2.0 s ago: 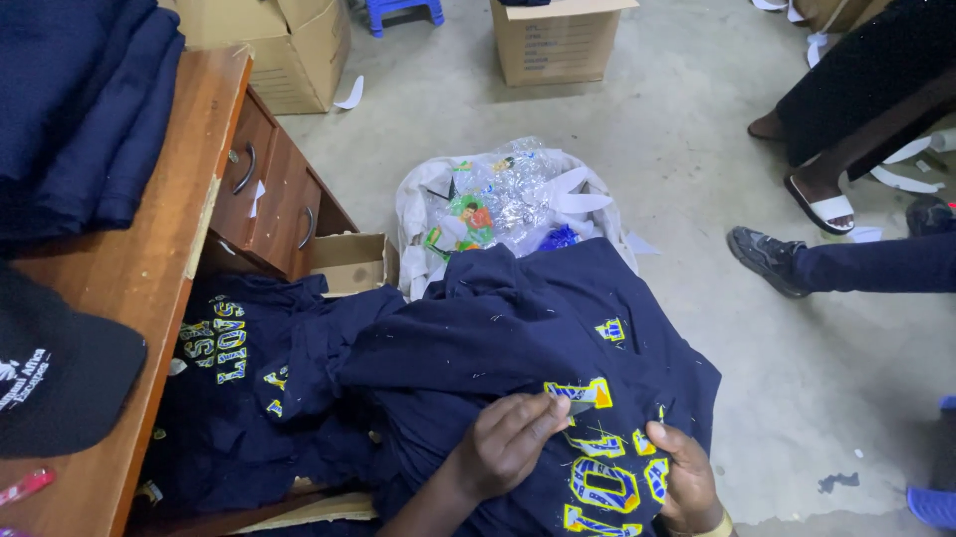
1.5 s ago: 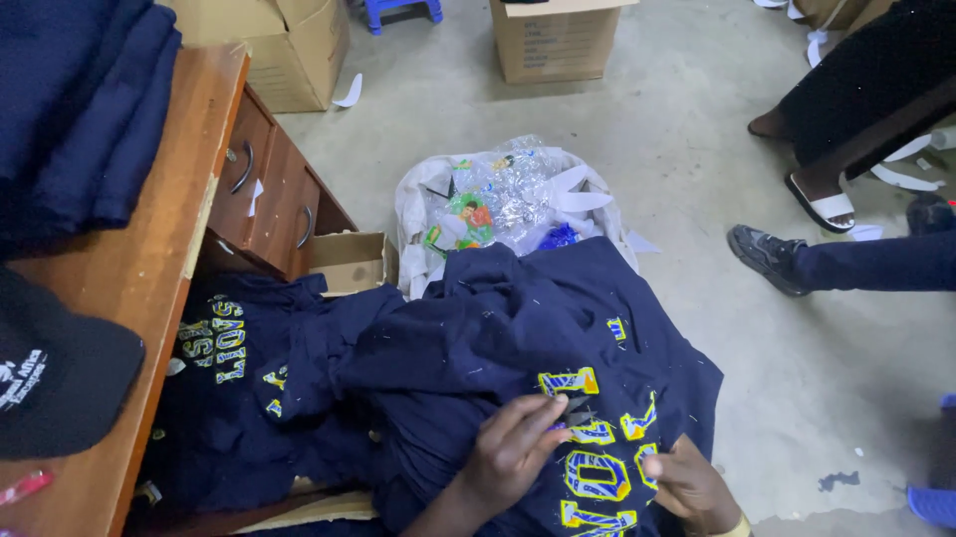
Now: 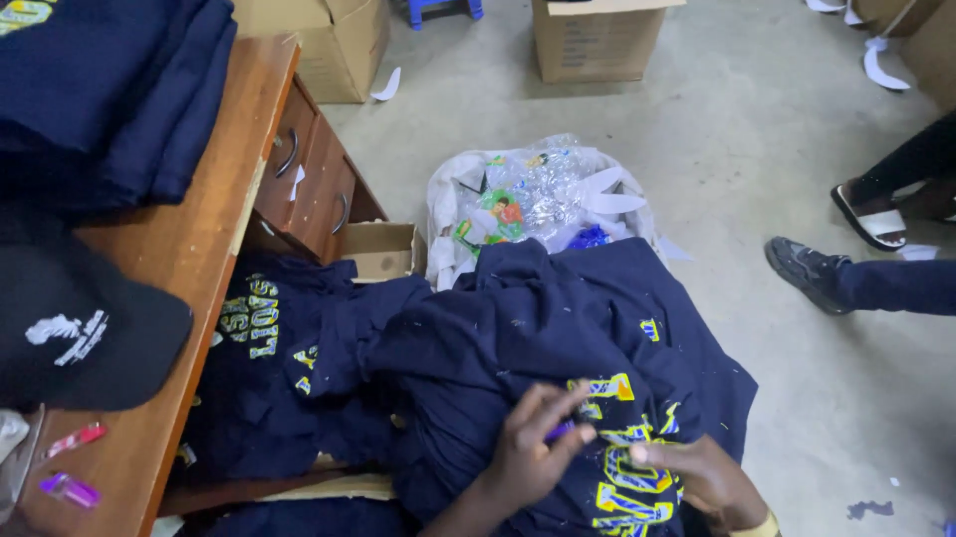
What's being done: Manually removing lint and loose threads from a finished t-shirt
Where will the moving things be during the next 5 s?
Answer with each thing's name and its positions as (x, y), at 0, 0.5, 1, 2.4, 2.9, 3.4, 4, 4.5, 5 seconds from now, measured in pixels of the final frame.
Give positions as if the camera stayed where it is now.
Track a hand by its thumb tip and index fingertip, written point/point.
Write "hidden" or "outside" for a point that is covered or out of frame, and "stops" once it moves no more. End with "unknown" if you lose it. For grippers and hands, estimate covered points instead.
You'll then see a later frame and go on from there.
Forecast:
purple-handled thread snips: (565, 428) (553, 411) (563, 423) (558, 422) (542, 421) (550, 417) (560, 416) (576, 418) (572, 414)
left hand: (590, 429)/(583, 383) (560, 418)/(555, 400) (561, 427)/(559, 408) (556, 422)/(552, 406) (545, 426)/(536, 408) (543, 421)/(542, 413) (550, 419)/(550, 413) (570, 420)/(567, 408) (572, 420)/(570, 408)
right hand: (632, 446)/(606, 405) (651, 407)/(620, 412) (652, 408)/(611, 414) (655, 450)/(606, 435) unknown

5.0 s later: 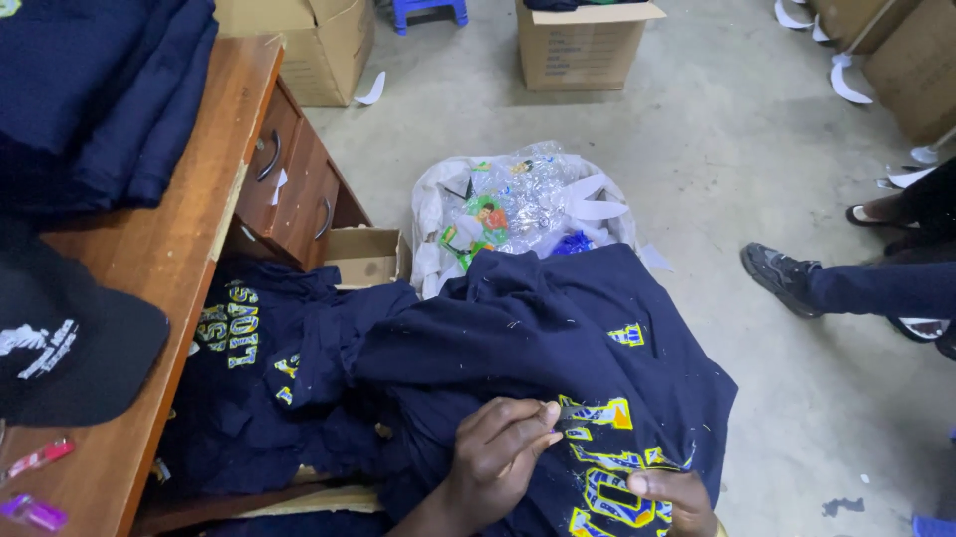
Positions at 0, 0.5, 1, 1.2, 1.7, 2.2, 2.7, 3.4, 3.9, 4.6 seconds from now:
purple-handled thread snips: (560, 419) (576, 421) (563, 408) (580, 420) (594, 421) (593, 427) (589, 431) (540, 404) (558, 433) (574, 439)
left hand: (560, 426)/(558, 413) (565, 422)/(570, 418) (563, 417)/(559, 397) (575, 426)/(575, 408) (587, 426)/(588, 411) (578, 424)/(587, 419) (583, 431)/(583, 417) (568, 402)/(562, 376) (551, 436)/(551, 426) (561, 440)/(565, 435)
right hand: (629, 464)/(598, 431) (632, 469)/(596, 428) (609, 450)/(595, 416) (619, 473)/(607, 430) (623, 479)/(608, 441) (624, 478)/(609, 435) (632, 455)/(607, 443) (607, 479)/(575, 441) (637, 465)/(588, 426) (649, 477)/(635, 453)

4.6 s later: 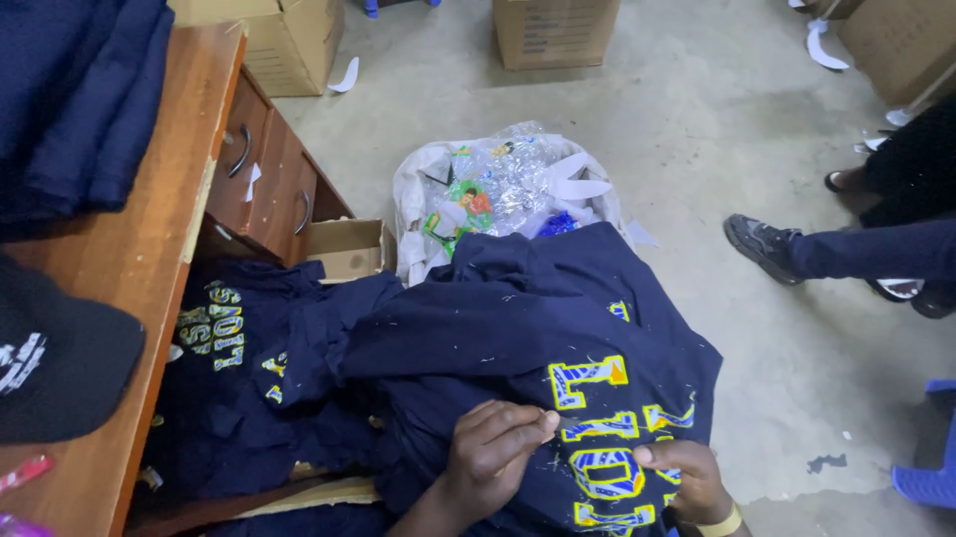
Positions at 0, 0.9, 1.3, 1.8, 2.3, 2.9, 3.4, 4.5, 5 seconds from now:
navy t-shirt with yellow ISK LIONS lettering: (536, 370) (551, 372) (552, 372) (551, 372) (552, 372) (552, 370) (544, 372) (555, 378) (550, 378)
purple-handled thread snips: (562, 428) (610, 440) (610, 434) (613, 429) (616, 425) (613, 446) (580, 426) (610, 484) (612, 475)
left hand: (549, 430)/(553, 425) (601, 441)/(604, 427) (601, 440)/(600, 425) (593, 433)/(606, 423) (597, 431)/(612, 421) (603, 456)/(609, 440) (588, 430)/(582, 406) (611, 485)/(608, 464) (605, 480)/(606, 465)
right hand: (641, 457)/(626, 435) (649, 441)/(642, 378) (651, 438)/(640, 378) (658, 432)/(653, 378) (658, 428)/(648, 376) (653, 429)/(644, 375) (633, 492)/(615, 422) (662, 443)/(666, 389) (661, 446)/(662, 395)

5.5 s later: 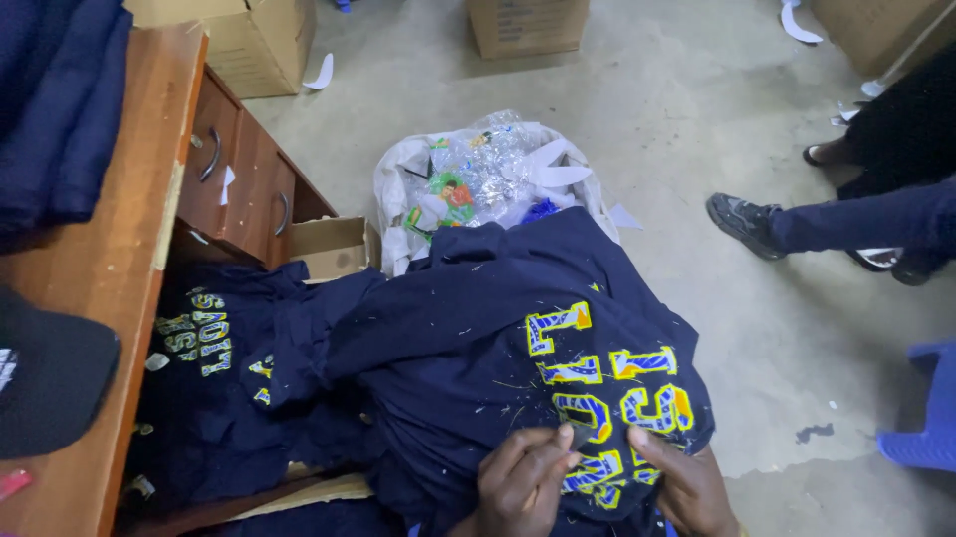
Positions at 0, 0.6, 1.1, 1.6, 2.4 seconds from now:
navy t-shirt with yellow ISK LIONS lettering: (521, 361) (549, 356) (524, 368) stops
purple-handled thread snips: (580, 446) (610, 465) (540, 442) (550, 450) (558, 447)
left hand: (573, 451)/(572, 431) (599, 479)/(596, 470) (530, 447)/(526, 431) (546, 458)/(545, 443) (549, 457)/(550, 438)
right hand: (637, 436)/(632, 382) (656, 422)/(622, 391) (624, 416)/(608, 381) (615, 416)/(606, 387) (615, 420)/(610, 386)

